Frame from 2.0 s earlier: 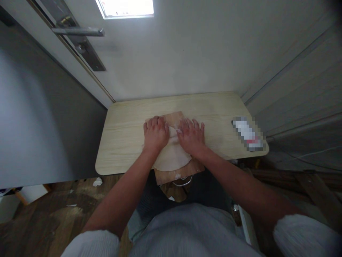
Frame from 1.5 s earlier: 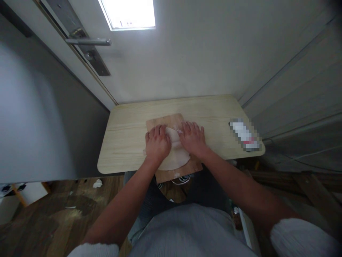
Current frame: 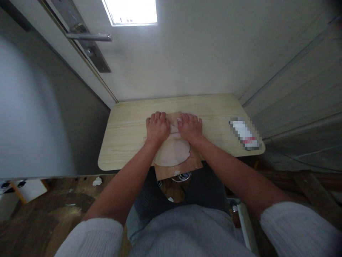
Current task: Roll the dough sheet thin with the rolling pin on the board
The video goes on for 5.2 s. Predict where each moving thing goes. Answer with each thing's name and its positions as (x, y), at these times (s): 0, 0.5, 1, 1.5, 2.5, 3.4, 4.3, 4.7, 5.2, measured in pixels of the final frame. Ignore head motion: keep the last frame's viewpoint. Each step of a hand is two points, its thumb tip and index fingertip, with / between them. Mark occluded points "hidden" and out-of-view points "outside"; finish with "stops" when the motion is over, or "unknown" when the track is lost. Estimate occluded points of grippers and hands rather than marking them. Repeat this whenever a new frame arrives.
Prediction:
wooden rolling pin: (174, 136) (173, 133) (173, 134) (173, 140) (171, 132) (170, 130) stops
left hand: (167, 120)/(167, 117) (167, 114)/(167, 111) (168, 117)/(167, 114) (164, 128)/(161, 124) (162, 120)/(161, 119) (161, 115)/(159, 118) (161, 113)/(159, 116) (160, 110)/(158, 115) (161, 113)/(159, 116)
right hand: (180, 120)/(182, 115) (179, 115)/(182, 114) (179, 116)/(182, 116) (181, 125)/(184, 120) (177, 118)/(180, 117) (174, 116)/(176, 115) (173, 113)/(177, 114) stops

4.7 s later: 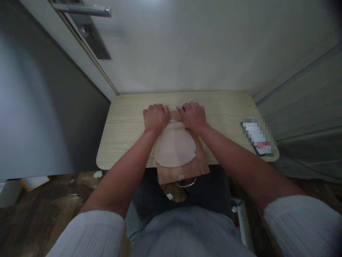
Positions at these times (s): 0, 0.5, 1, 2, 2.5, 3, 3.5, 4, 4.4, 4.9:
wooden rolling pin: (175, 125) (175, 127) (175, 133) (173, 126) (172, 123) (172, 120) (172, 120) (173, 125) (177, 137) (182, 148)
left hand: (166, 107)/(163, 111) (166, 110)/(163, 113) (167, 127)/(163, 120) (164, 115)/(162, 111) (162, 111)/(161, 111) (162, 106)/(160, 108) (162, 104)/(160, 106) (165, 117)/(162, 111) (170, 138)/(167, 127) (176, 143)/(173, 139)
right hand: (179, 107)/(184, 111) (180, 110)/(185, 111) (183, 121)/(188, 115) (177, 113)/(183, 109) (175, 108)/(182, 106) (175, 103)/(182, 102) (174, 102)/(182, 101) (180, 114)/(184, 107) (186, 136)/(188, 125) (191, 133)/(192, 130)

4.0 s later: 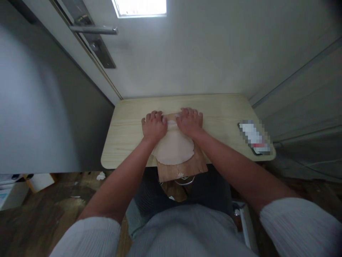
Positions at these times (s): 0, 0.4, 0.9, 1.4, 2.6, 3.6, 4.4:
wooden rolling pin: (173, 126) (176, 137) (180, 148) (181, 142) (180, 133) (178, 145) (178, 134)
left hand: (164, 119)/(162, 114) (169, 138)/(167, 128) (175, 143)/(172, 139) (175, 133)/(175, 125) (176, 116)/(174, 114) (172, 144)/(169, 132) (171, 122)/(170, 116)
right hand: (178, 116)/(182, 110) (185, 136)/(187, 126) (189, 134)/(190, 131) (187, 128)/(189, 121) (185, 115)/(188, 114) (184, 143)/(188, 132) (183, 123)/(187, 118)

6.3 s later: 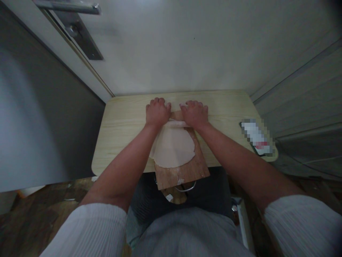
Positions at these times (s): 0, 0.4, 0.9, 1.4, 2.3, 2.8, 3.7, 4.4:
wooden rolling pin: (177, 124) (177, 126) (176, 133) (176, 139) (176, 132) (176, 127) (175, 121) (175, 118)
left hand: (169, 104)/(165, 104) (169, 108)/(165, 108) (169, 121)/(166, 115) (170, 132)/(164, 121) (170, 120)/(166, 114) (168, 112)/(165, 111) (168, 107)/(165, 108) (167, 101)/(163, 102)
right hand: (182, 105)/(187, 105) (182, 110)/(187, 107) (183, 123)/(188, 114) (183, 134)/(186, 124) (180, 120)/(185, 114) (179, 112)/(184, 107) (179, 100)/(184, 100) (178, 94)/(183, 95)

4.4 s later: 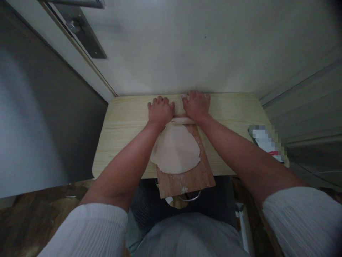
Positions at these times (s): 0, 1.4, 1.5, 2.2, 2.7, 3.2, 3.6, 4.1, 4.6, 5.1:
wooden rolling pin: (180, 121) (182, 145) (182, 149) (181, 148) (181, 143) (180, 141) (180, 138) (180, 136) (180, 132) (179, 128)
left hand: (173, 103)/(168, 104) (177, 148)/(172, 133) (177, 157)/(173, 140) (175, 154)/(171, 138) unknown
right hand: (184, 96)/(189, 96) (188, 141)/(193, 129) (188, 150)/(195, 135) (186, 151)/(194, 135) (185, 147)/(193, 132) (184, 139)/(191, 126) (184, 134)/(190, 122) (184, 129)/(190, 119) (185, 122)/(189, 115) (187, 116)/(188, 110)

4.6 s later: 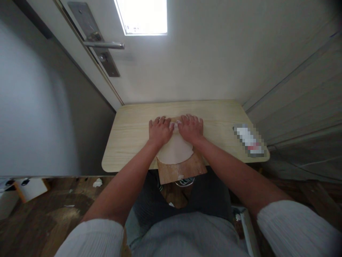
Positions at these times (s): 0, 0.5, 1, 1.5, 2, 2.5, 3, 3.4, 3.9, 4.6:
wooden rolling pin: (176, 131) (175, 127) (175, 125) (175, 123) (175, 122) (175, 127) (177, 133) (177, 138) (179, 143) (187, 129)
left hand: (173, 124)/(171, 120) (172, 119)/(171, 116) (171, 116)/(170, 115) (170, 111)/(168, 110) (170, 110)/(168, 110) (172, 119)/(169, 115) (173, 129)/(171, 122) (173, 140)/(171, 131) (170, 147)/(171, 141) (155, 139)/(149, 134)
right hand: (180, 122)/(183, 117) (181, 117)/(182, 113) (181, 114)/(182, 111) (180, 110)/(182, 108) (180, 110)/(182, 106) (180, 117)/(183, 110) (180, 127)/(184, 119) (181, 140)/(185, 128) (184, 151)/(187, 140) (192, 143)/(192, 142)

